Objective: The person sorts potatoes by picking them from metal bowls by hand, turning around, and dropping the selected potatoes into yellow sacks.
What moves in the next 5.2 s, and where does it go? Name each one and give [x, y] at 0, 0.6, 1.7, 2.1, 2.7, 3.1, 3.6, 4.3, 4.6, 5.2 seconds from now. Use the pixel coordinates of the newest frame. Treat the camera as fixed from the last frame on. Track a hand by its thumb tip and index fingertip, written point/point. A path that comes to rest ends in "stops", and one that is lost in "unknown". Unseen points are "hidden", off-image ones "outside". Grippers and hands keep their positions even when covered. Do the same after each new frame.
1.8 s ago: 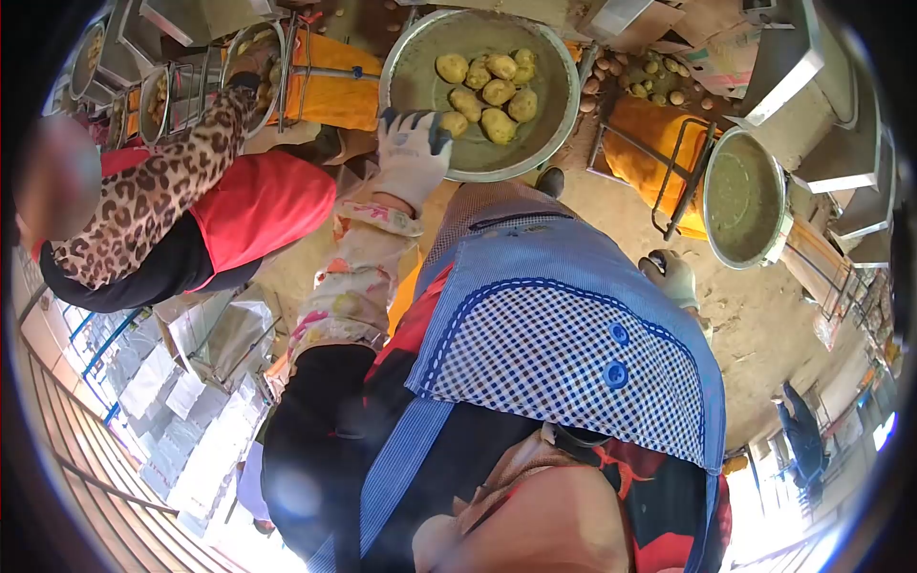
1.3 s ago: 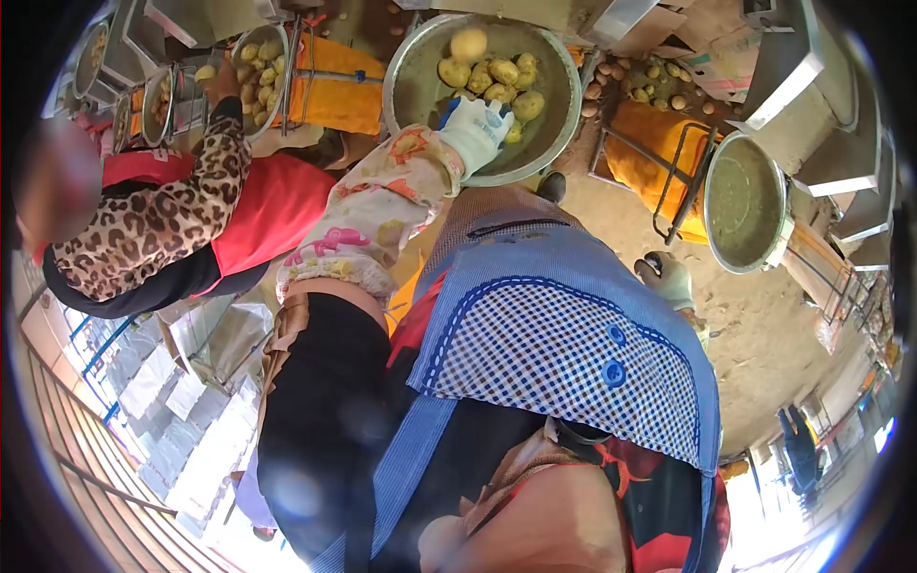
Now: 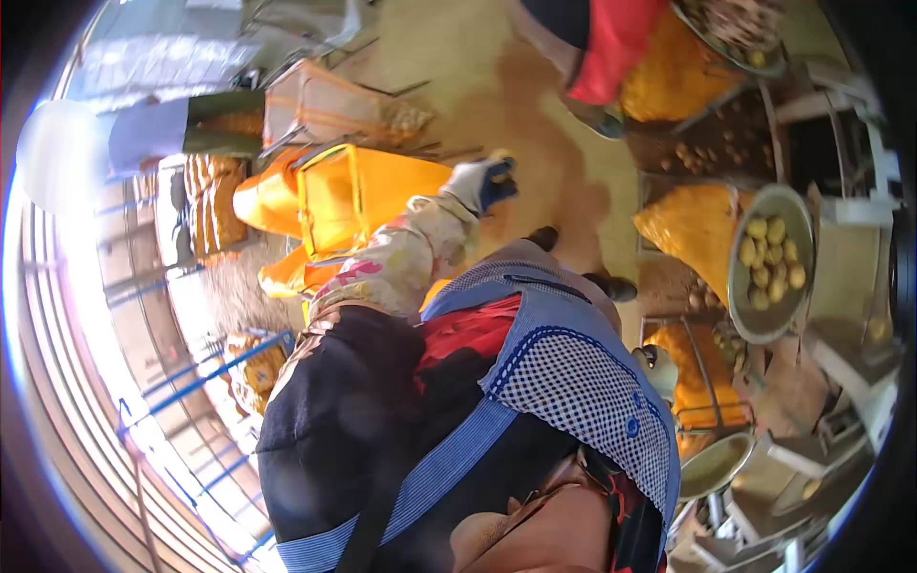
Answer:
round yellow potato: hidden hidden [739, 226] [753, 269] [736, 227] [754, 164] hidden hidden hidden hidden
left hand: [508, 172]/[508, 165] [450, 111]/[456, 110] [720, 260]/[732, 234] [751, 269]/[760, 267] [743, 215]/[742, 237] [757, 145]/[761, 162] [765, 240]/[776, 228] [715, 246]/[726, 246] [737, 256]/[746, 248] [742, 229]/[752, 227]
right hand: [637, 351]/[645, 351] [619, 322]/[628, 323] [672, 384]/[671, 382] [674, 385]/[674, 385] [679, 347]/[677, 349] [674, 342]/[673, 345] [674, 340]/[670, 343] [669, 357]/[667, 357] [673, 364]/[669, 366] [672, 371]/[668, 372]

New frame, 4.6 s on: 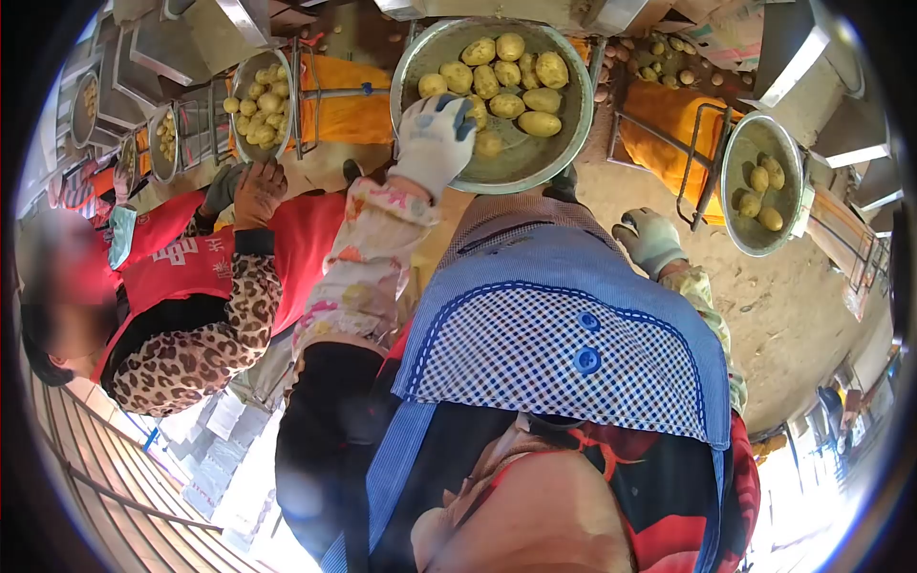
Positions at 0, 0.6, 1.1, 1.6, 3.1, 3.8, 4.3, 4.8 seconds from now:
greenish yellow potato: hidden hidden [438, 58] [421, 42] hidden hidden hidden hidden
left hand: [474, 129]/[468, 105] [449, 101]/[448, 80] [452, 96]/[446, 79] [463, 66]/[427, 47] [328, 409]/[328, 408] [420, 269]/[421, 255] [467, 239]/[468, 231] [488, 237]/[489, 230]
right hand: [618, 230]/[626, 222] [627, 230]/[634, 224] [623, 228]/[630, 221] [611, 226]/[618, 219] [517, 274]/[523, 256] [600, 261]/[608, 252] [749, 236]/[761, 228] [763, 216]/[769, 214]

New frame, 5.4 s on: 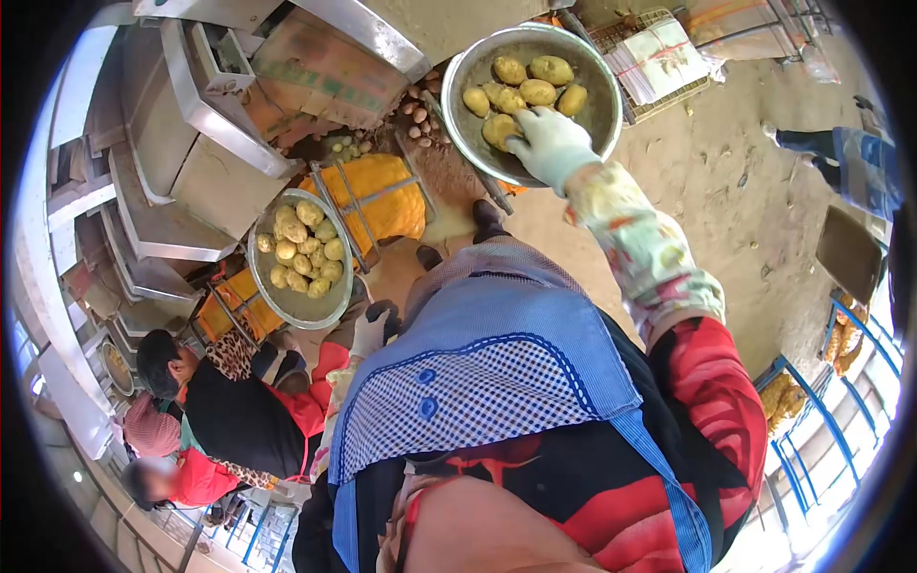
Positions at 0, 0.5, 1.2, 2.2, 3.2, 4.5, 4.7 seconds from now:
metal bowl: [532, 105] [532, 105] [532, 105] [532, 105] [532, 105] [549, 152] [548, 112]
left hand: [388, 311]/[391, 301] [394, 271]/[405, 255] [404, 238]/[420, 226] [398, 234]/[413, 224] [407, 228]/[423, 219] stops
right hand: [514, 143]/[522, 127] [463, 122]/[465, 106] [552, 155]/[574, 139] [562, 82]/[579, 72] [550, 196]/[561, 161] [588, 166]/[619, 141] [588, 153]/[621, 140]

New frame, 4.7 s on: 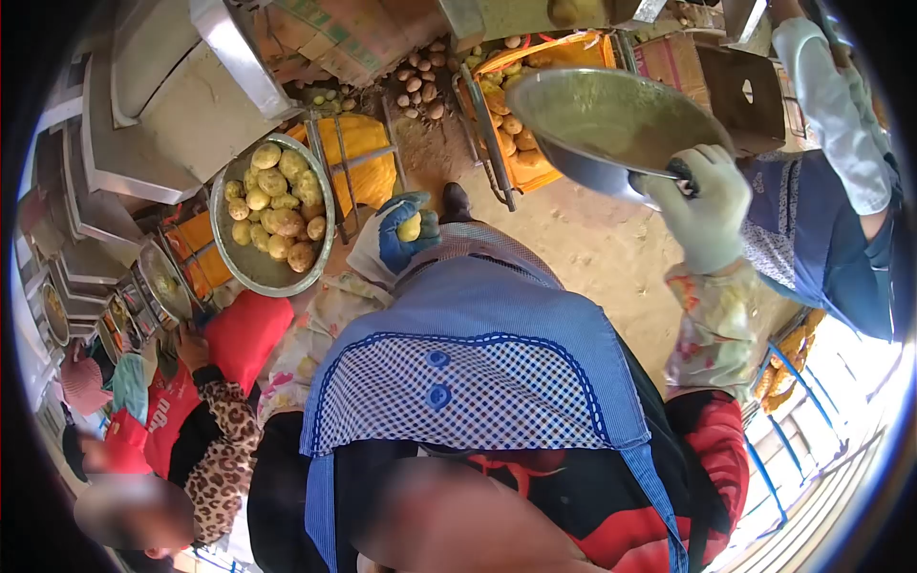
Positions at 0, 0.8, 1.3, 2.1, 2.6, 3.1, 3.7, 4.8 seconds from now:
metal bowl: [619, 129] [550, 99] stops
small smooth oval potato: [408, 225] [325, 281] [255, 293] [272, 295] [257, 307] [258, 306] [258, 297] [275, 320]
blemished oblong potato: hidden hidden [307, 219] [300, 238] [260, 286] [260, 284] [260, 276] [281, 300]
green-tinged yellow potato: hidden hidden hidden hidden hidden hidden [247, 273] [267, 293]
left hand: [407, 206]/[426, 199] [319, 263]/[332, 249] [247, 271]/[256, 263] [262, 266]/[281, 259] [244, 281]/[263, 276] [244, 281]/[259, 274] [252, 276]/[261, 261] [250, 292]/[276, 281]
right hand: [641, 177]/[670, 174] [533, 188]/[551, 159] [347, 237]/[348, 208] [303, 231]/[314, 227] [304, 202]/[317, 164] [286, 243]/[275, 207] [324, 240]/[325, 214] [324, 275]/[316, 239]

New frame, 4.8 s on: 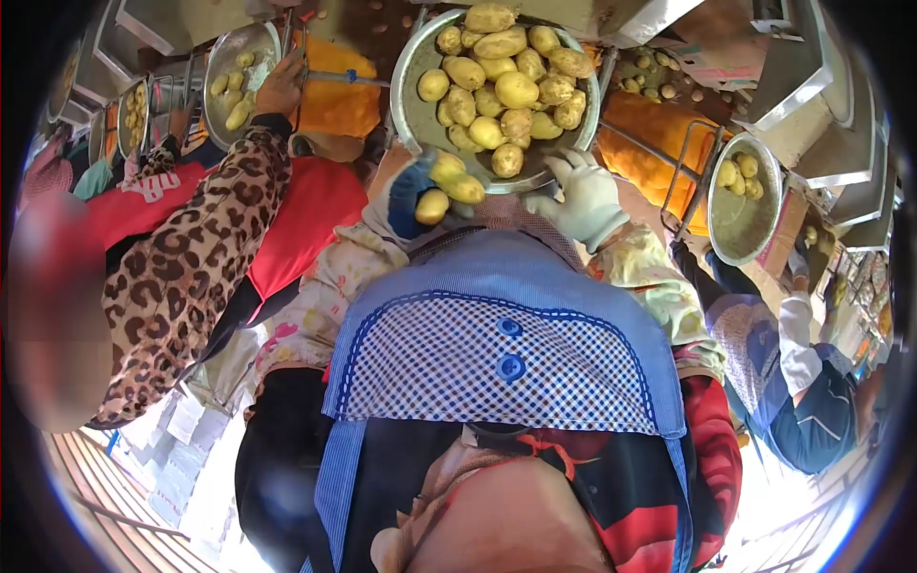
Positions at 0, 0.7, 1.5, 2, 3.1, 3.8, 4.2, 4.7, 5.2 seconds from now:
large metal bowl: [496, 100] [499, 121] [507, 183] [509, 136] [490, 95] stops
small smooth oval potato: [431, 206] [398, 205] [352, 216] [338, 199] [452, 178] [458, 244] [404, 321] [328, 429] hidden
blemished oblong potato: [463, 188] [431, 176] [377, 180] [359, 155] [509, 156] hidden hidden hidden hidden
green-tinged yellow potato: [446, 168] [396, 159] [336, 175] [314, 157] [463, 147] [462, 208] [389, 299] [315, 428] hidden
left hand: [426, 153]/[464, 163] [365, 153]/[423, 151] [303, 175]/[365, 149] [283, 163]/[344, 130] [432, 139]/[484, 143] [442, 217]/[465, 199] [379, 310]/[389, 290] [312, 433]/[313, 427] [325, 383]/[322, 380]
right hand: [533, 196]/[544, 156] [548, 197]/[547, 182] [540, 158]/[561, 157] [574, 197]/[585, 178] [527, 146]/[514, 141] [552, 156]/[546, 158] [534, 200]/[528, 199] [445, 299]/[447, 295] [453, 321]/[459, 312]

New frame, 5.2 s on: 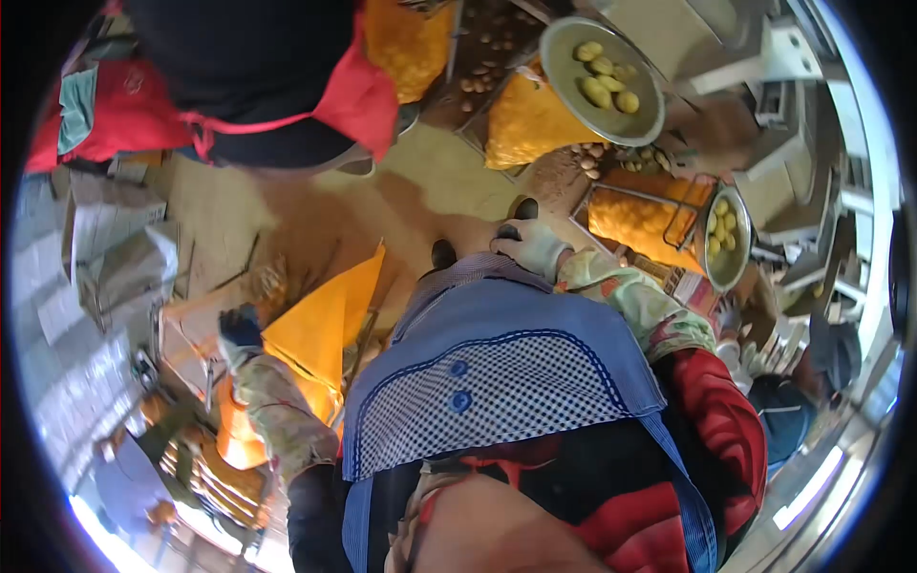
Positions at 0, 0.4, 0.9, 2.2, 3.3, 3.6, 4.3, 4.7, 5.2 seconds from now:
oblong yellow potato: hidden hidden hidden hidden [608, 105] [604, 93] [576, 74] [574, 62] [566, 57]
left hand: [246, 316]/[244, 313] [424, 160]/[424, 157] [548, 136]/[533, 129] [561, 106]/[552, 111] [564, 102]/[546, 103] [588, 74]/[585, 95] [557, 59]/[564, 62] [557, 50]/[561, 50] [544, 31]/[574, 49]
right hand: [497, 242]/[498, 241] [563, 231]/[563, 228] [645, 204]/[642, 204] [606, 92]/[608, 83] [602, 104]/[605, 101] [604, 100]/[604, 85] [599, 158]/[604, 147] [605, 172]/[604, 157] [602, 172]/[600, 164]

